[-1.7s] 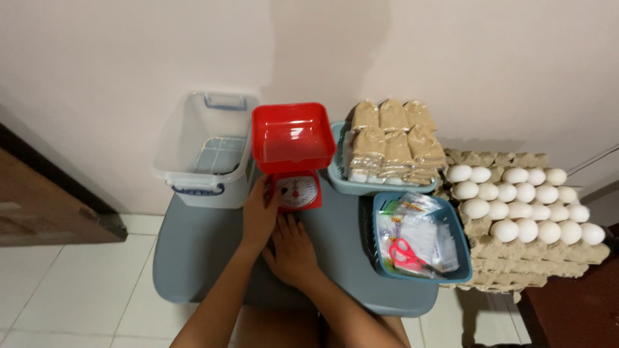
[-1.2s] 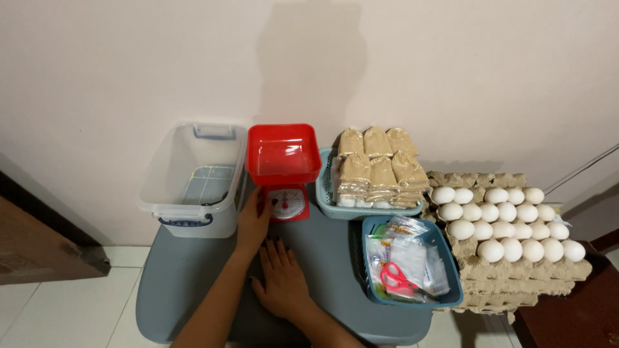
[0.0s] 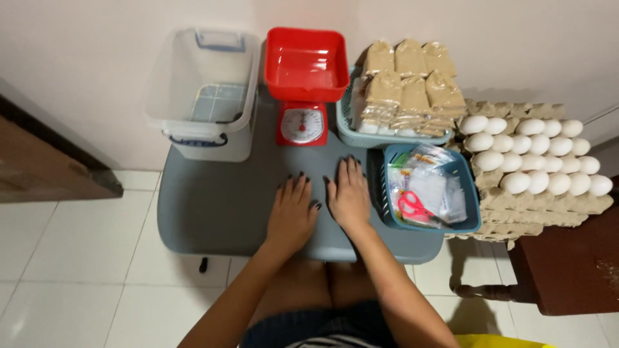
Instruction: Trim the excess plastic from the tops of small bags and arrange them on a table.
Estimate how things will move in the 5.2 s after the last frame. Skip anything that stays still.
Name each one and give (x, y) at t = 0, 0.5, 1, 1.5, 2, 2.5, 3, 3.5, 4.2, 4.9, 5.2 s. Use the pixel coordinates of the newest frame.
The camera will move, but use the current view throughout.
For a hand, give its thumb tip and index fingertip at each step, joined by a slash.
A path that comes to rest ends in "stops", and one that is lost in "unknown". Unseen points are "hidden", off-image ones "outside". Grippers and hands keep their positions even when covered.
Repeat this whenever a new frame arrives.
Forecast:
red-handled scissors: (417, 208) (417, 208) (417, 208) (417, 208) (417, 208) (417, 208) (417, 208) (417, 208) (415, 201) (384, 212) (347, 206)
left hand: (316, 206)/(309, 183) (190, 206)/(180, 184) (202, 213)/(183, 186) (116, 251)/(115, 227) (151, 238)/(125, 210) (81, 227)/(102, 173) (260, 206)/(252, 180) (384, 215)/(383, 175) (394, 228)/(396, 187) (370, 195)/(397, 202) (349, 189)/(355, 197)
right hand: (327, 181)/(339, 161) (217, 217)/(222, 189) (183, 190)/(170, 187) (142, 233)/(125, 213) (143, 183)/(113, 190) (203, 223)/(188, 197) (359, 207)/(361, 171) (419, 238)/(423, 233) (417, 211)/(417, 200) (387, 236)/(380, 233) (407, 233)/(412, 217)

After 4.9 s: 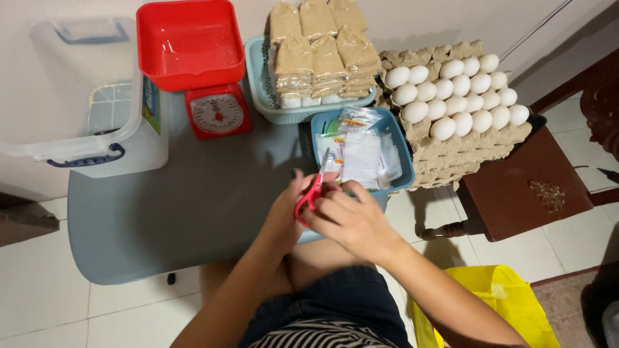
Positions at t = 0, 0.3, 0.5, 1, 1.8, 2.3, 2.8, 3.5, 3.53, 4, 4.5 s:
red-handled scissors: (312, 190) (284, 190) (279, 188) (311, 204) (299, 190) (298, 190) (303, 187) (295, 187) (296, 187) (288, 192) (287, 198)
small bag of brown sugar: (294, 56) (294, 56) (294, 56) (294, 56) (297, 54) (301, 44) (260, 186) (275, 197) (275, 197) (268, 205) (257, 214)
left hand: (299, 175)/(328, 175) (281, 171)/(290, 178) (275, 171)/(286, 179) (300, 189)/(312, 195) (297, 52)/(284, 44) (308, 41)/(300, 32) (252, 191)/(253, 174) (267, 194)/(262, 165) (267, 195)/(267, 168) (267, 193)/(269, 169) (255, 195)/(253, 171)
right hand: (311, 217)/(306, 216) (339, 206)/(341, 188) (364, 201)/(370, 193) (311, 215)/(304, 203) (298, 197)/(293, 199) (299, 197)/(294, 203) (295, 197)/(288, 198) (291, 199)/(289, 205) (291, 199)/(289, 206) (286, 203)/(286, 210) (283, 211)/(285, 217)

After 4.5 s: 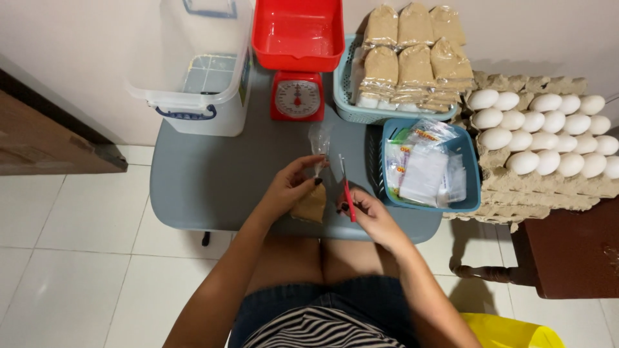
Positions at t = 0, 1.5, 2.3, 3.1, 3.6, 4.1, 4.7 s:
small bag of brown sugar: (310, 202) (300, 215) (299, 217) (301, 212) (306, 202) (317, 201) (335, 200)
clear plastic offcut: (320, 139) (339, 161) (343, 170) (330, 154) (319, 145) (374, 149) (370, 144)
left hand: (315, 183)/(319, 160) (318, 198)/(334, 179) (322, 204)/(338, 183) (320, 193)/(332, 168) (313, 179)/(321, 160) (343, 173)/(352, 151) (337, 165)/(345, 161)
right hand: (340, 205)/(340, 211) (348, 213)/(351, 219) (344, 214)/(349, 221) (350, 212)/(348, 214) (349, 208)/(347, 209) (347, 206)/(345, 206) (348, 200)/(350, 190)

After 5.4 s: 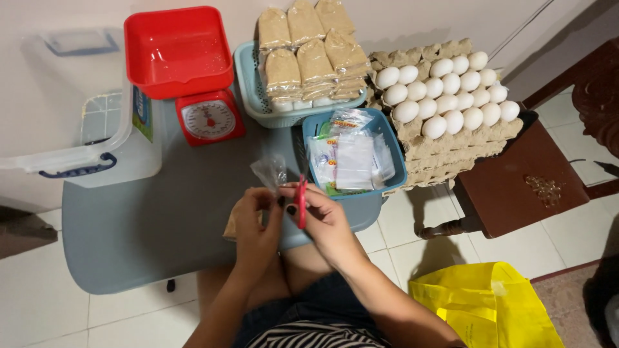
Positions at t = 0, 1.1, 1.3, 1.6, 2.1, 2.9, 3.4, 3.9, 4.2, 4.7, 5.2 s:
red-handled scissors: (302, 199) (373, 142) (383, 139) (390, 151) (273, 211) (272, 188) (278, 186) (281, 192) (280, 191) (280, 190) (283, 183)
small bag of brown sugar: (233, 224) (249, 215) (250, 217) (239, 212) (168, 206) (162, 205) stops
small bag of brown sugar: (314, 62) (314, 62) (314, 62) (314, 62) (314, 62) (314, 62) (314, 62) (316, 61) (317, 55) (313, 64) (244, 203)
clear plastic offcut: (270, 172) (353, 142) (355, 146) (364, 151) (364, 151) (364, 151) (364, 151) hidden hidden hidden hidden
left hand: (275, 200)/(272, 199) (251, 216)/(233, 198) (252, 217)/(234, 204) (232, 220)/(224, 210) (157, 195)/(151, 191) (186, 205)/(167, 183) (213, 187)/(212, 160) (342, 52)/(326, 46) (335, 43)/(320, 44) (297, 48)/(296, 43) (230, 196)/(230, 189)
right hand: (288, 207)/(283, 191) (373, 156)/(378, 152) (379, 153)/(385, 151) (389, 160)/(390, 156) (272, 224)/(270, 218) (273, 197)/(268, 201) (274, 196)/(273, 198) (276, 194)/(280, 199) (277, 190)/(274, 192) (278, 196)/(273, 193) (269, 194)/(265, 186)

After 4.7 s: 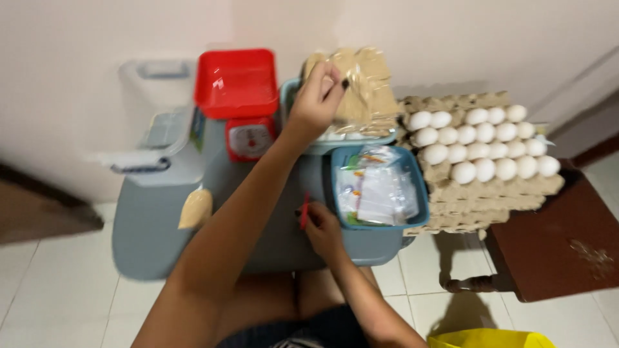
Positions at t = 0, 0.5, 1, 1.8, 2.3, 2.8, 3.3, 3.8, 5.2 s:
red-handled scissors: (305, 211) (308, 205) (300, 210) (301, 209) (304, 210) (288, 227) (295, 237) stops
small bag of brown sugar: (350, 102) (270, 218) (277, 225) (275, 235) (269, 233) (255, 233) (257, 243) (261, 247) (261, 249)
clear plastic offcut: hidden hidden hidden (281, 181) (276, 184) (273, 180) (278, 192) (286, 198) (290, 202)
left hand: (337, 87)/(337, 83) (259, 210)/(260, 203) (270, 211)/(271, 203) (275, 224)/(281, 206) (267, 214)/(271, 202) (256, 210)/(263, 196) (262, 221)/(269, 204) (266, 227)/(273, 210) (267, 230)/(276, 213)
right hand: (303, 216)/(298, 213) (295, 213)/(291, 205) (288, 220)/(284, 212) (285, 219)/(283, 207) (293, 217)/(292, 218) (292, 236)/(294, 244) (299, 245)/(305, 252) stops

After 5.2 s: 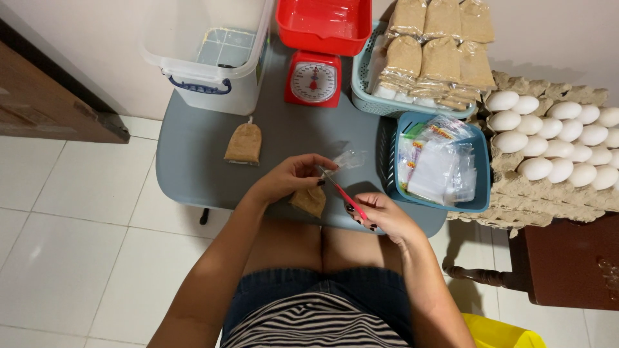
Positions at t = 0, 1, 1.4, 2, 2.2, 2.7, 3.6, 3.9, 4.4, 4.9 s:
red-handled scissors: (347, 197) (345, 197) (350, 176) (431, 158) (459, 162) (428, 172) (351, 164) stops
small bag of brown sugar: (309, 200) (309, 203) (311, 203) (314, 201) (315, 196) (313, 193) (322, 173) (324, 175) (282, 148) (283, 144)
clear plastic offcut: (350, 159) (350, 164) (349, 149) (422, 140) (444, 150) (451, 172) stops
left hand: (320, 183)/(332, 167) (322, 186)/(336, 170) (325, 184)/(339, 163) (323, 182)/(335, 153) (322, 175)/(331, 151) (319, 171)/(324, 148) (321, 180)/(322, 155) (321, 176)/(324, 154) (281, 142)/(278, 129) (293, 158)/(290, 141)
right hand: (349, 206)/(358, 215) (347, 206)/(354, 215) (349, 188)/(350, 173) (418, 165)/(424, 153) (449, 173)/(451, 178) (425, 178)/(424, 169) (345, 171)/(337, 167) (344, 173)/(336, 168) (342, 174)/(335, 172) (341, 174)/(332, 174)

